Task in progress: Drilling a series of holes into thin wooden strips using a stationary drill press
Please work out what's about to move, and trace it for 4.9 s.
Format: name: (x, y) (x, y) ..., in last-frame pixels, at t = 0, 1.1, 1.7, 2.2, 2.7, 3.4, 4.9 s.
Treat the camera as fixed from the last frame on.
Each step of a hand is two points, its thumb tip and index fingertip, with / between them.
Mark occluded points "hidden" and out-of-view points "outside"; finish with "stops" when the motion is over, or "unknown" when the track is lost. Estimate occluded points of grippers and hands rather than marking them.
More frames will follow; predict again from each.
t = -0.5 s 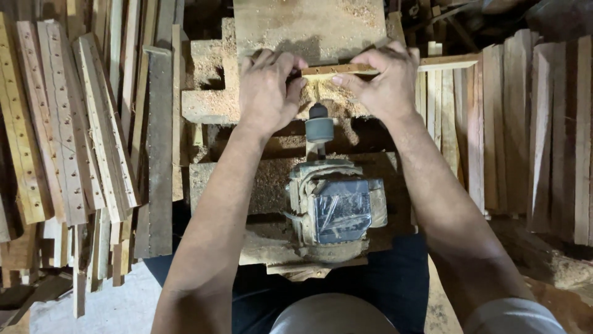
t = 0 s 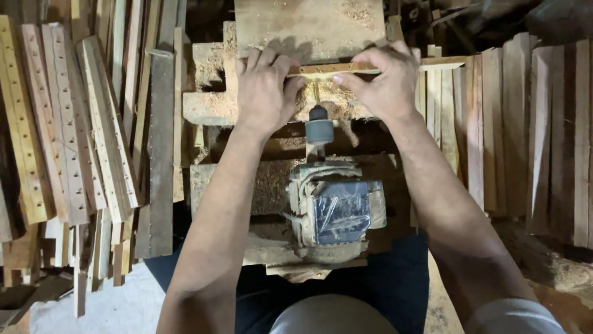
thin wooden strip: (361, 68) (350, 68) (350, 70) (350, 72) (336, 66) (335, 72) (321, 75)
left hand: (303, 78)/(294, 68) (302, 77)/(294, 66) (297, 81)/(293, 69) (297, 84)/(293, 72) (276, 86)/(280, 65) (304, 78)/(295, 70) (300, 80)/(293, 72)

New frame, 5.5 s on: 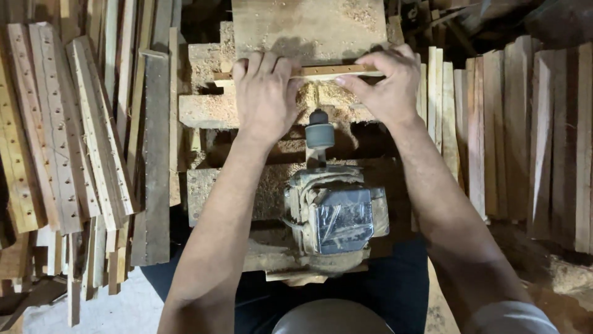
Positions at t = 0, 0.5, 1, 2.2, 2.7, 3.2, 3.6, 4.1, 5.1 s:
thin wooden strip: (316, 72) (318, 77) (303, 73) (282, 74) (278, 78) (275, 76) (259, 77) (259, 81) (242, 81)
left hand: (302, 77)/(294, 69) (300, 83)/(297, 73) (288, 83)/(275, 72) (301, 75)/(289, 69) (296, 81)/(287, 72) (293, 77)/(281, 69) (300, 79)/(285, 73) (300, 82)/(289, 74) (301, 81)/(294, 72)
right hand: (338, 79)/(357, 61) (339, 83)/(358, 67) (335, 80)/(351, 63) (332, 81)/(339, 66) (330, 83)/(341, 68) (334, 78)/(346, 57) (329, 81)/(336, 67) (328, 86)/(336, 71) (332, 83)/(337, 71)

